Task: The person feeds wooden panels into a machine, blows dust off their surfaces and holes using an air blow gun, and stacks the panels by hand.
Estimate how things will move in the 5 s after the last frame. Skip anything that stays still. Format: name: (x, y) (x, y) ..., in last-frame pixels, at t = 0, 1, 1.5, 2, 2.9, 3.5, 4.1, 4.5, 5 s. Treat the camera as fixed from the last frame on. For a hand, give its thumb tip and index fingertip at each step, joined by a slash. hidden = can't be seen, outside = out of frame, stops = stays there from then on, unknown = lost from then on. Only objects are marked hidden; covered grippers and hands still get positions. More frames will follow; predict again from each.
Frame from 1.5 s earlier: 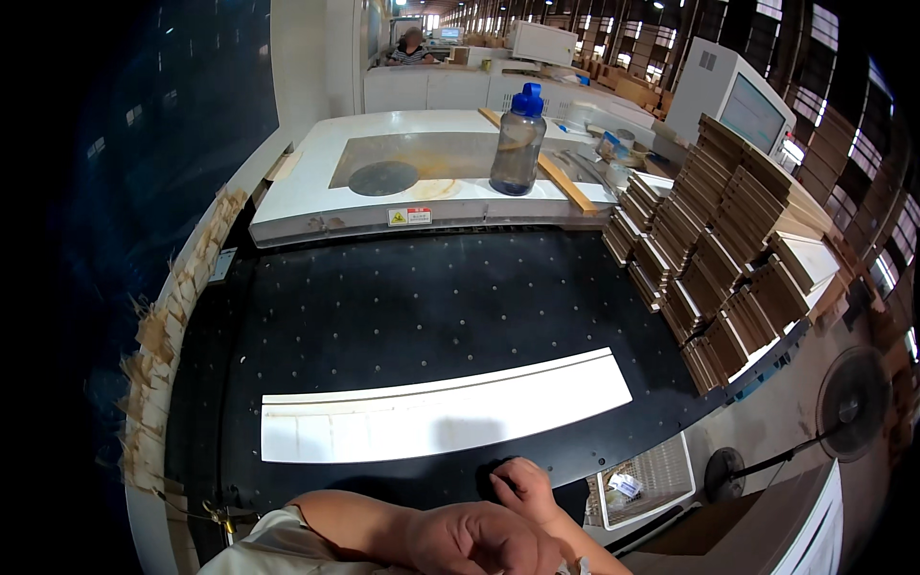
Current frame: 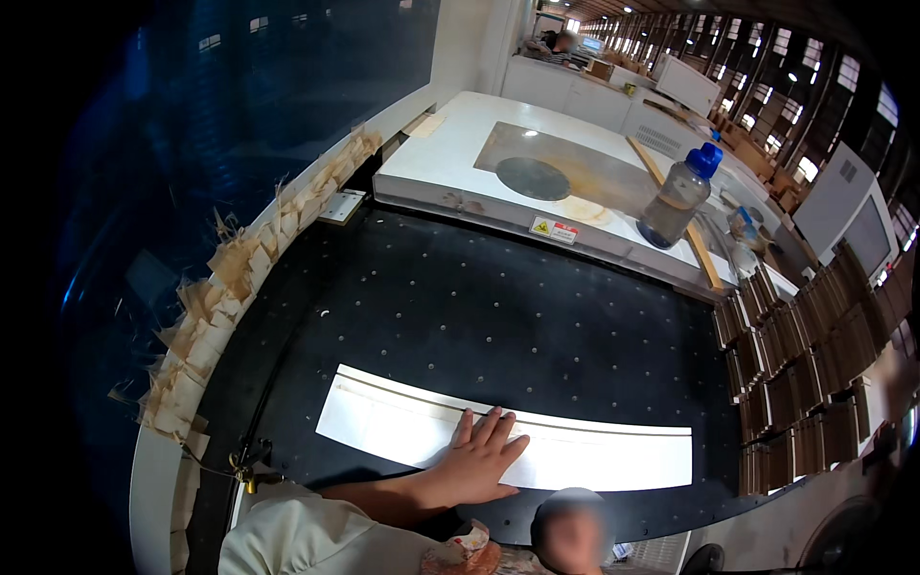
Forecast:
white grooved rectangular panel: (503, 446) (503, 446) (503, 446) (503, 446) (507, 433) (513, 417) (576, 419) (588, 404) (625, 397)
left hand: (516, 490)/(525, 438) (512, 487)/(523, 438) (514, 484)/(525, 436) (514, 485)/(526, 431) (509, 471)/(519, 419) (509, 449)/(529, 415) (329, 238)/(317, 226) (337, 249)/(336, 250) (499, 304)/(499, 268)
right hand: (557, 523)/(557, 525) (553, 516)/(555, 507) (535, 520)/(539, 519) (544, 508)/(544, 500) (552, 502)/(551, 498) (540, 466)/(558, 450) (605, 418)/(598, 410) (643, 466)/(642, 455) (675, 486)/(677, 468)

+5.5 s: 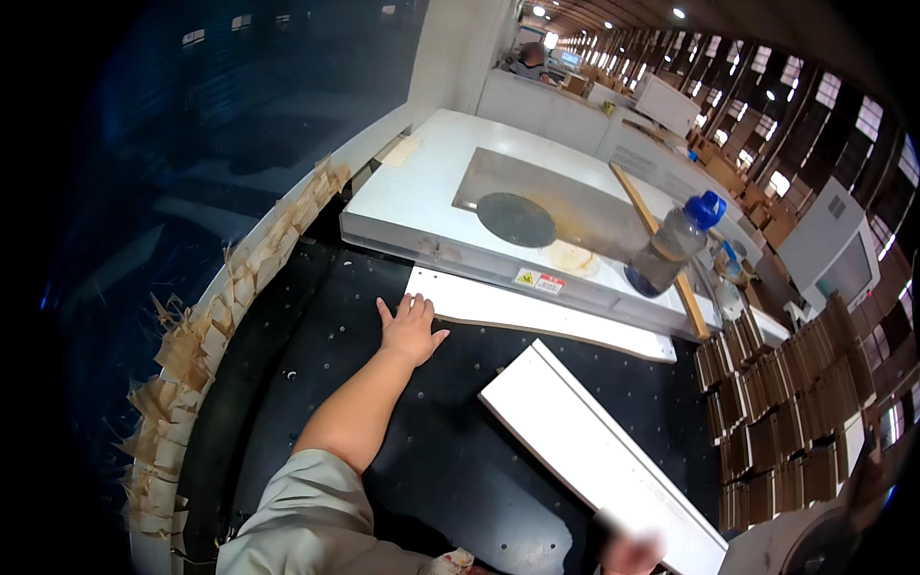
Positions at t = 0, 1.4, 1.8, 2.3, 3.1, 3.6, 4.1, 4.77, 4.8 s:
white grooved rectangular panel: (611, 463) (518, 363) (475, 330) (457, 328) (429, 290) (432, 284) (431, 284) (423, 276) (422, 275)
white curved panel with drilled holes: (543, 313) (506, 446) (510, 446) (536, 439) stops
left hand: (443, 333)/(426, 302) (453, 447)/(437, 416) (455, 449)/(440, 418) (465, 415)/(460, 383) (439, 307)/(411, 288) (447, 286)/(409, 278) (428, 276)/(407, 267) (413, 262)/(409, 260) (412, 262)/(408, 261)
right hand: (658, 535)/(653, 528) (540, 376)/(530, 370) (491, 339)/(474, 344) (566, 574)/(579, 555) (551, 574)/(554, 568) (551, 573)/(554, 566) (540, 563)/(544, 552) (530, 563)/(533, 546) (527, 562)/(529, 546)

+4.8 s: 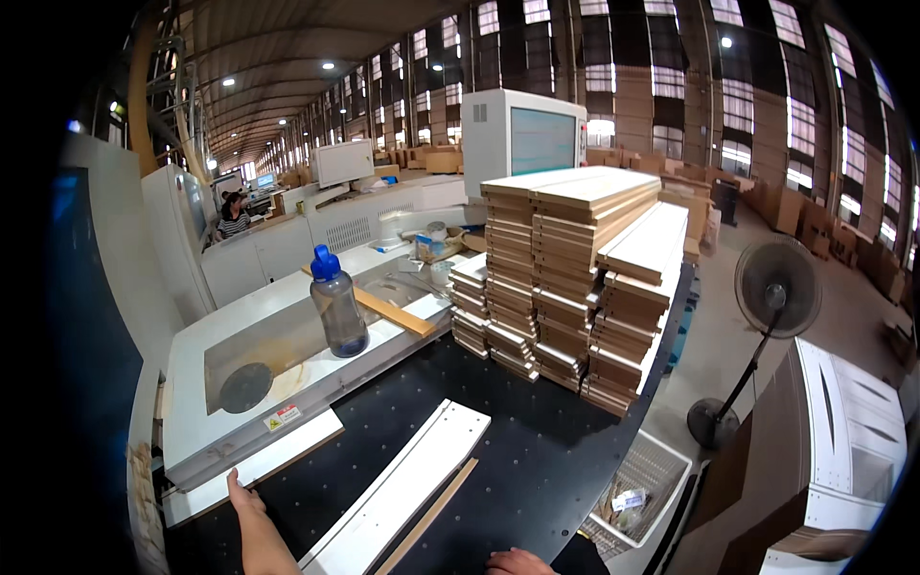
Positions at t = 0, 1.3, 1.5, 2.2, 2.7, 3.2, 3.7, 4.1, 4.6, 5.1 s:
white grooved rectangular panel: (252, 469) (177, 531) stops
white curved panel with drilled holes: (395, 493) (395, 493) (383, 489) (389, 503) (388, 563) (359, 519) stops
thin wooden offcut strip: (430, 516) (580, 527) hidden hidden hidden hidden hidden hidden hidden hidden
left hand: (232, 467)/(235, 467) (422, 557)/(401, 522) (367, 552)/(330, 509) (393, 567)/(350, 530) outside/(356, 574) unknown
right hand: outside (580, 523)/(574, 524) (634, 483)/(622, 489) (475, 534)/(472, 524) (392, 561)/(374, 538) (376, 517)/(365, 499) (382, 521)/(359, 495) stops

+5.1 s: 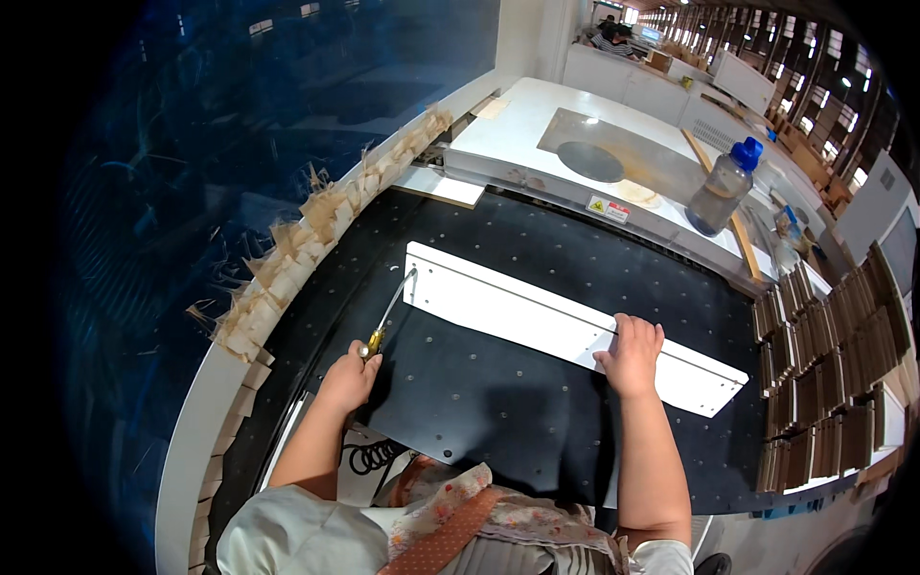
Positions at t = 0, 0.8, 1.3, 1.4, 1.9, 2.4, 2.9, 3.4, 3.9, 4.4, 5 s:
white curved panel with drilled holes: (572, 329) (572, 330) (572, 330) (572, 330) (572, 329) (572, 329) (572, 328) (571, 327) (577, 338) (576, 337) (720, 374)
brass air blow gun: (375, 339) (379, 358) (386, 364) (387, 364) (388, 365) (384, 363) (373, 356) (373, 354) (464, 438) (477, 430) (485, 412)
left hand: (380, 357)/(366, 357) (378, 376)/(367, 366) (383, 384)/(370, 366) (384, 385)/(371, 367) (386, 381)/(370, 371) (387, 378)/(370, 368) (375, 371)/(360, 369) (375, 369)/(361, 367) (460, 454)/(453, 443) (474, 446)/(470, 431) (482, 426)/(471, 414)

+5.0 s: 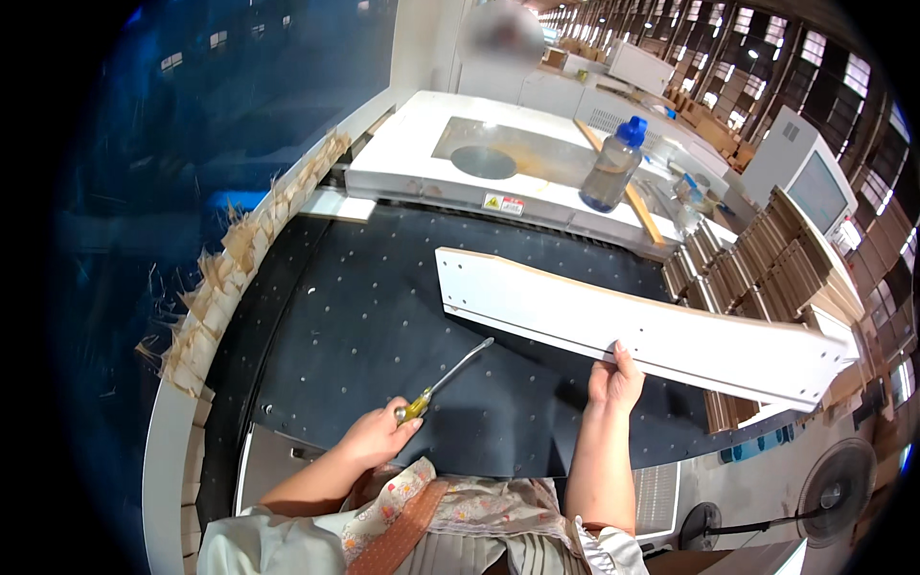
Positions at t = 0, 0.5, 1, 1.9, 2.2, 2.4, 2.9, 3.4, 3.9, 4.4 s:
white curved panel with drilled holes: (632, 331) (620, 356) (620, 360) (621, 368) (620, 370) (620, 370) (622, 373) stops
brass air blow gun: (417, 407) (402, 399) (396, 384) (397, 383) (409, 385) (405, 383) (407, 384) (399, 381) (400, 359) (392, 363)
left hand: (419, 423)/(406, 415) (399, 412)/(383, 407) (396, 399)/(379, 396) (395, 397)/(379, 396) (408, 399)/(391, 397) (402, 397)/(386, 392) (406, 399)/(389, 397) (398, 395)/(381, 393) (400, 372)/(386, 371) (395, 377)/(382, 380)
right hand: (617, 344)/(636, 327) (609, 370)/(621, 357) (611, 374)/(620, 360) (613, 383)/(623, 369) (610, 385)/(620, 371) (609, 386)/(621, 371) (609, 388)/(621, 372) (607, 390)/(620, 373) stops

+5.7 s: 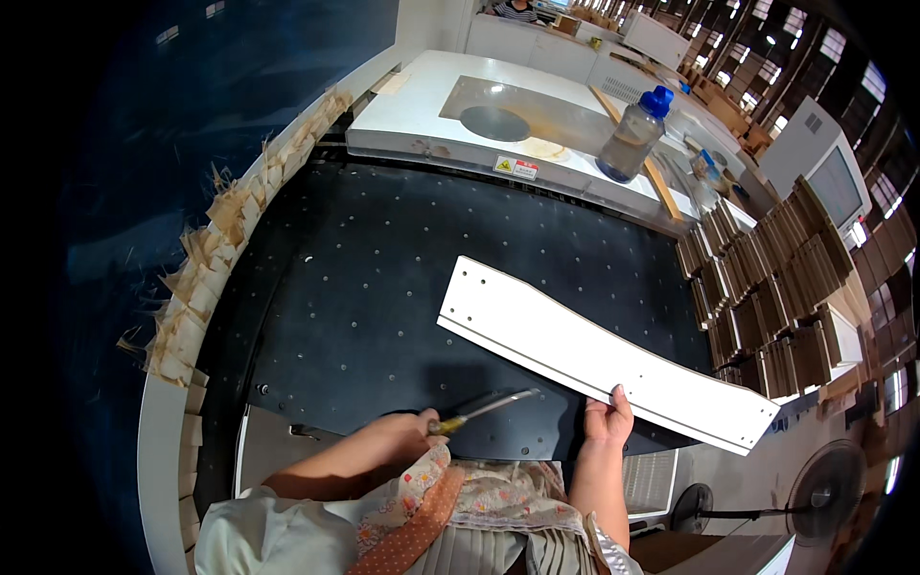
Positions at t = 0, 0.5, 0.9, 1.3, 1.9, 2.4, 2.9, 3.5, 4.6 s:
white curved panel with drilled holes: (611, 364) (591, 375) (588, 378) (591, 382) (584, 382) (586, 379) (653, 347) (757, 318) (770, 300)
brass air blow gun: (448, 424) (479, 440) (471, 431) (496, 437) (505, 437) (426, 416) (239, 367) (242, 395) (252, 407)
left hand: (445, 440)/(429, 431) (471, 460)/(456, 444) (461, 452)/(450, 431) (466, 452)/(452, 431) (473, 448)/(458, 427) (407, 431)/(397, 417) (254, 380)/(248, 373) (261, 401)/(247, 384) (468, 413)/(473, 407)
right hand: (616, 386)/(623, 373) (613, 393)/(615, 380) (603, 394)/(610, 377) (590, 392)/(601, 377) (603, 398)/(591, 380) (598, 387)/(599, 371) (688, 375)/(679, 345) (791, 338)/(785, 316) (694, 358)/(715, 344)

